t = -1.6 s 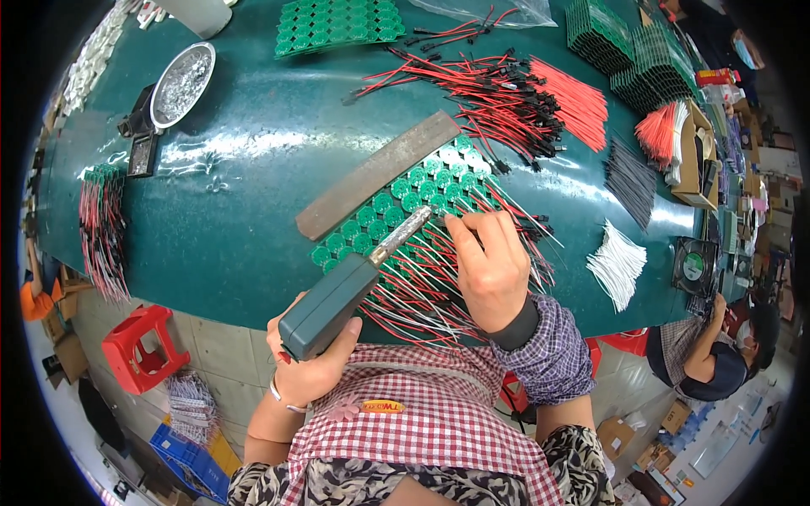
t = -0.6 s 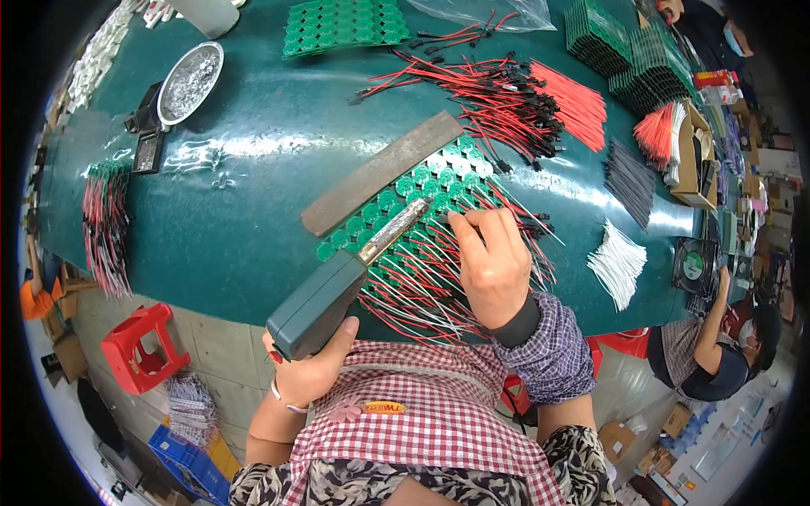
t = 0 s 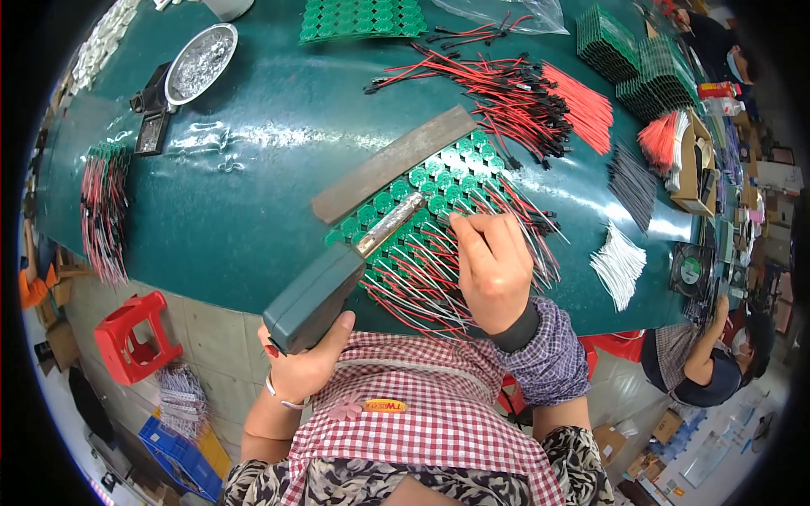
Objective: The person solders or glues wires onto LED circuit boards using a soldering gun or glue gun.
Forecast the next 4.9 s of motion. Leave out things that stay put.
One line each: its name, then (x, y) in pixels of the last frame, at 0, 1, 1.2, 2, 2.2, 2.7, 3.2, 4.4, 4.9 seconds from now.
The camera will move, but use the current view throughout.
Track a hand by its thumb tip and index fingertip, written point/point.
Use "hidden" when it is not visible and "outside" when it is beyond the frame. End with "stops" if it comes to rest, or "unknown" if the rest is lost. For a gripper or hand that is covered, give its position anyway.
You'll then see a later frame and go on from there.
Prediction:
dark green soldering gun: (321, 293) (331, 300) (321, 304) (317, 311) (322, 311) (324, 314) (313, 316) (302, 330) (299, 328)
left hand: (347, 316)/(333, 294) (350, 323)/(344, 305) (346, 325)/(335, 303) (338, 330)/(328, 312) (341, 332)/(333, 314) (341, 335)/(334, 320) (337, 335)/(326, 316) (327, 350)/(320, 331) (325, 351)/(313, 327)
right hand: (466, 237)/(459, 214) (461, 246)/(456, 212) (461, 246)/(456, 212) (451, 247)/(440, 230) (448, 248)/(438, 230) (445, 255)/(440, 228) (449, 250)/(437, 229) (431, 268)/(424, 240) (433, 266)/(424, 239)

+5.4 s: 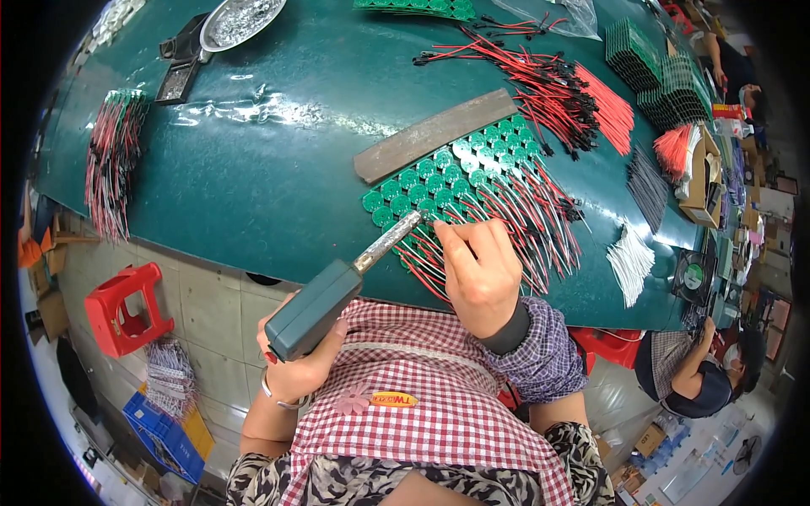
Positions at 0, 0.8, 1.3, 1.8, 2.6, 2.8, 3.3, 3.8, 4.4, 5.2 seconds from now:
dark green soldering gun: (320, 306) (310, 308) (306, 314) (313, 319) (308, 319) (288, 320) (267, 304) (264, 279) (269, 283) (279, 302)
left hand: (340, 326)/(330, 306) (336, 329)/(328, 311) (334, 332)/(325, 323) (330, 336)/(324, 320) (332, 337)/(324, 323) (323, 339)/(314, 323) (304, 320)/(285, 286) (304, 299)/(283, 265) (307, 300)/(287, 270) (311, 320)/(292, 289)
right hand: (452, 248)/(445, 222) (453, 249)/(446, 221) (441, 253)/(433, 231) (437, 254)/(429, 233) (437, 256)/(429, 233) (438, 255)/(430, 232) (426, 262)/(421, 234) (640, 203)/(643, 198) (634, 197)/(635, 197) (539, 251)/(538, 241)

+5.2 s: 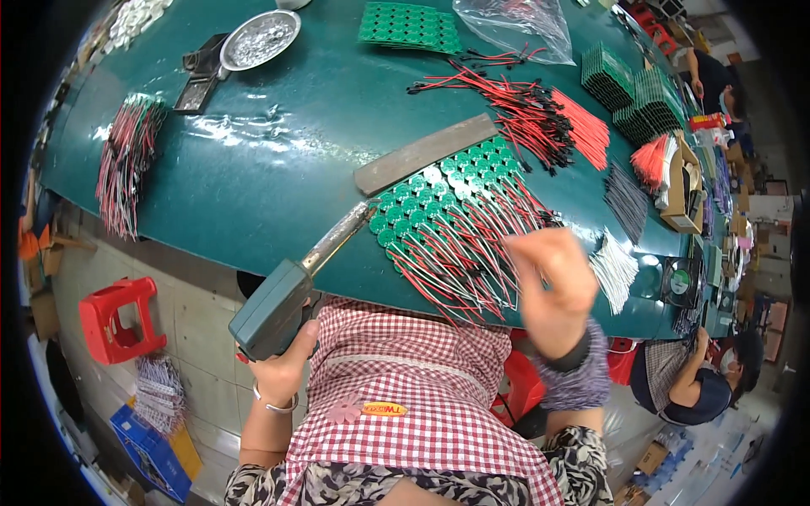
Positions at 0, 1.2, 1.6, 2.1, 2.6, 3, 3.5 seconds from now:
dark green soldering gun: (278, 305) (289, 318) (297, 320) (307, 327) (308, 325) (299, 317) (114, 211)
thin gray wire: (511, 238) (426, 244) (423, 241) (419, 243) (419, 242) (419, 237) (432, 244)
left hand: (308, 324)/(292, 293) (317, 335)/(306, 319) (324, 337)/(315, 326) (329, 343)/(320, 323) (328, 342)/(321, 324) (323, 336)/(312, 318) (170, 194)/(145, 170)
right hand: (520, 252)/(518, 241) (424, 248)/(430, 243) (424, 245)/(431, 238) (421, 245)/(426, 238) (421, 245)/(425, 238) (420, 239)/(426, 234) (429, 242)/(434, 239)

